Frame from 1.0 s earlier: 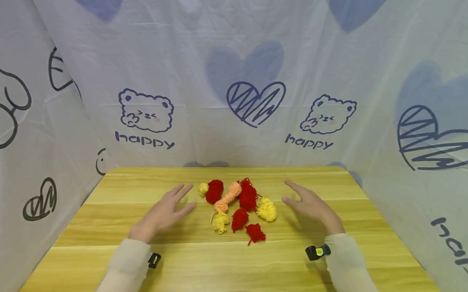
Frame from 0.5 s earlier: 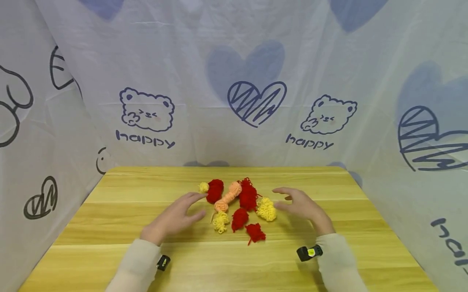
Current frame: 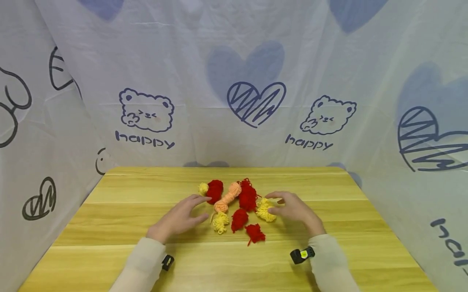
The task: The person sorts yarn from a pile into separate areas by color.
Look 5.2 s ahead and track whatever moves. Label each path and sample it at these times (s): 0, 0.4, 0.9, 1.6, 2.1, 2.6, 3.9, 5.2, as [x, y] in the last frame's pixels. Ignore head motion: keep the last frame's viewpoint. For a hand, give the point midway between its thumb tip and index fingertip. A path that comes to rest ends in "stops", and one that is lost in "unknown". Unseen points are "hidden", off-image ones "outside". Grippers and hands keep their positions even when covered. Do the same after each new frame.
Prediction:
peach yarn skein: [227, 198] [227, 198] [227, 198] [227, 198] [229, 197] [229, 197] [229, 197] [217, 194]
left hand: [209, 203] [214, 204] [215, 200] [222, 198] [228, 199] [228, 201] [226, 198] [214, 194]
right hand: [263, 200] [261, 203] [260, 203] [259, 207] stops

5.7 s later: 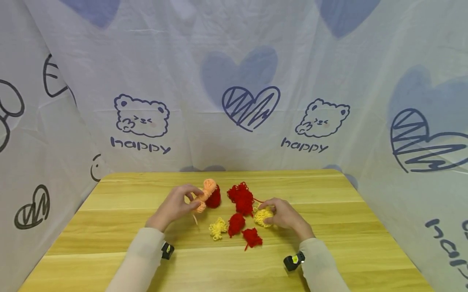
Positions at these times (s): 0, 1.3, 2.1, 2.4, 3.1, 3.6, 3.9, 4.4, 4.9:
peach yarn skein: [204, 195] [181, 199] [164, 197] stops
left hand: [201, 197] [179, 199] [165, 198] [163, 198] [164, 195] [162, 198] stops

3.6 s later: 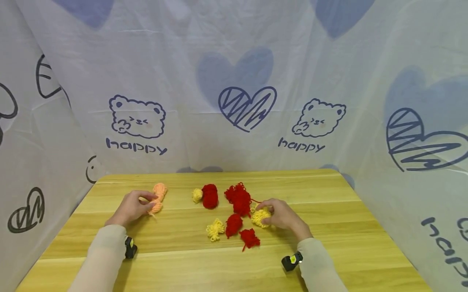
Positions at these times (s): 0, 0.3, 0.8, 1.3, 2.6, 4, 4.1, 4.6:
large yellow yarn ball: [261, 217] [261, 217] [262, 216] [266, 214] [285, 210] [321, 213] [323, 214] [331, 214]
right hand: [255, 213] [255, 212] [257, 212] [261, 210] [279, 206] [313, 209] [314, 209] [323, 209]

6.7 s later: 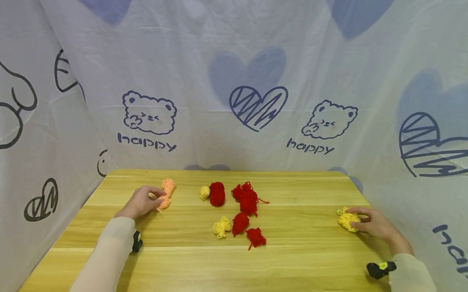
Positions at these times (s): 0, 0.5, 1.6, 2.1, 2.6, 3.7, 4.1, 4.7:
right hand: [340, 213] [339, 210] [282, 202] [267, 205] [252, 207] [230, 211] [224, 214] [219, 221]

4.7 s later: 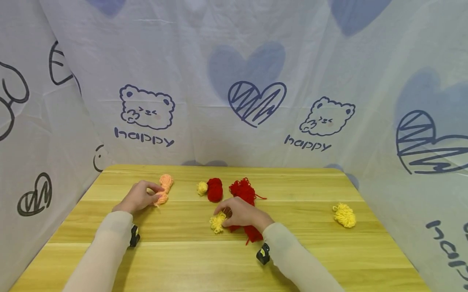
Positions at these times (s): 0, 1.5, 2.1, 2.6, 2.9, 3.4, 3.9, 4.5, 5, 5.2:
small loose yellow yarn bundle: [218, 222] [233, 209] [263, 204] [287, 202] [298, 204] [305, 208] [312, 209] [318, 208] [322, 209] [321, 211]
right hand: [217, 217] [232, 204] [261, 199] [284, 198] [294, 200] [300, 203] [307, 204] [313, 204] [317, 206] [318, 207]

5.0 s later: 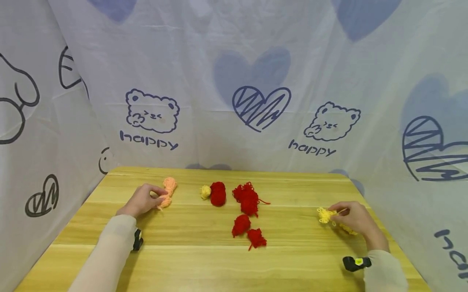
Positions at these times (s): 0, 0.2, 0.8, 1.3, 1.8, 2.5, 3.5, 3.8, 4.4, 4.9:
left hand: [167, 195] [168, 195] [173, 188] [202, 193] [228, 210] [242, 217] [242, 223] stops

